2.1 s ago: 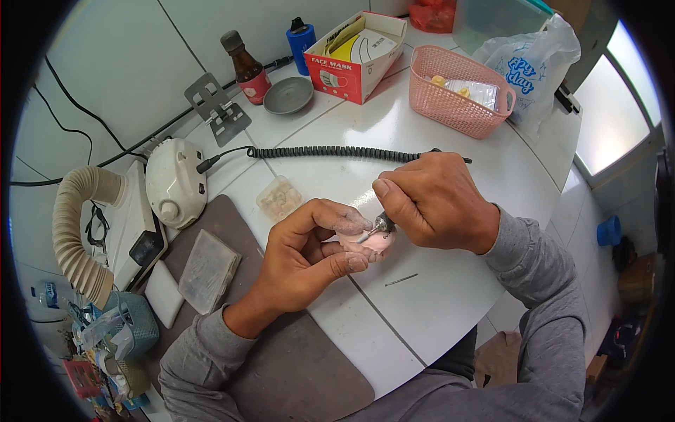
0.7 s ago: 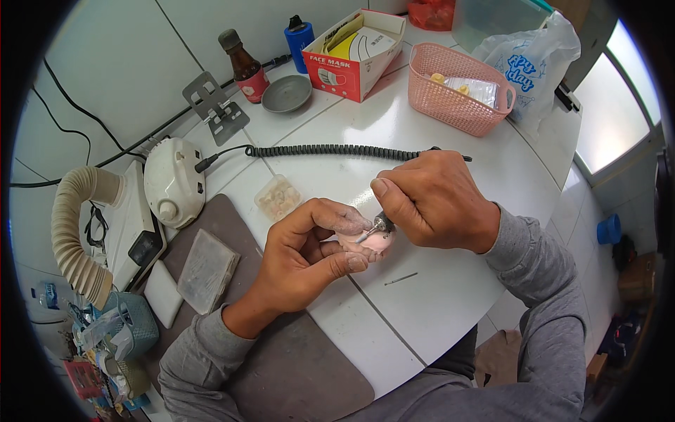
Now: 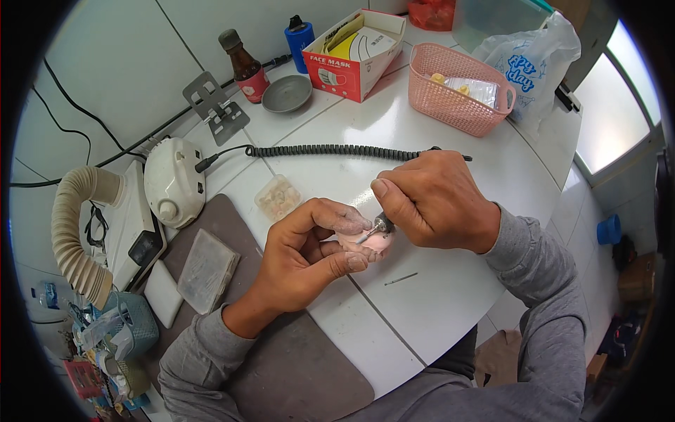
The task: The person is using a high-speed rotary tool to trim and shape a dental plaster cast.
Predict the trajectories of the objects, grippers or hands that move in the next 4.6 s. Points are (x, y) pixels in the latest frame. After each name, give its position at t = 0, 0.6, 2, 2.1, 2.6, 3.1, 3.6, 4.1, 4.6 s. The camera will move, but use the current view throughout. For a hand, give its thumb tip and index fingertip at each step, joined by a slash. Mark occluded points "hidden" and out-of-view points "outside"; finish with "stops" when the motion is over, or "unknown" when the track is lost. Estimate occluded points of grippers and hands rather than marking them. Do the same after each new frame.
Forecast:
pink dental plaster cast: (365, 243) (365, 242) (365, 243) (365, 243) (364, 242) (349, 222) (345, 214) (344, 209) (336, 206)
rotary tool handpiece with coiled cord: (401, 210) (400, 209) (401, 210) (401, 210) (401, 211) (416, 189) (404, 221) (401, 225) (411, 189)
left hand: (361, 263)/(352, 229) (361, 264)/(351, 230) (363, 265)/(352, 228) (363, 265)/(352, 229) (363, 264)/(350, 230) (353, 240)/(343, 204) (343, 227)/(333, 194) (354, 233)/(347, 185) (347, 226)/(336, 179)

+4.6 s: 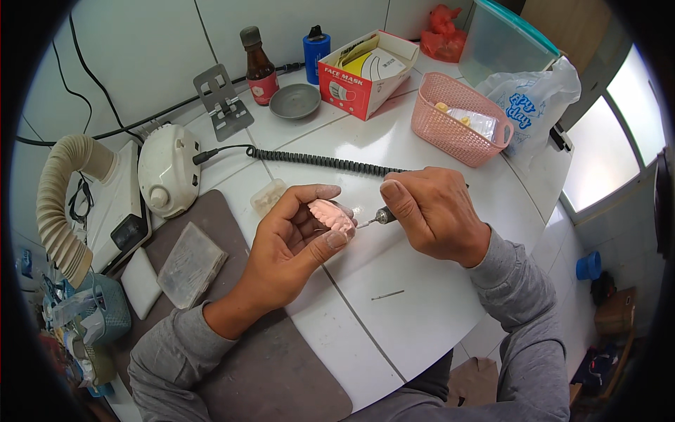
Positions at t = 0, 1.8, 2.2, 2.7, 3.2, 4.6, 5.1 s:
pink dental plaster cast: (333, 216) (335, 219) (335, 219) (337, 220) (340, 224) stops
left hand: (342, 237)/(336, 191) (345, 240)/(341, 198) (345, 240)/(341, 199) (349, 242)/(344, 196) (349, 246)/(347, 196) (351, 252)/(351, 196) unknown

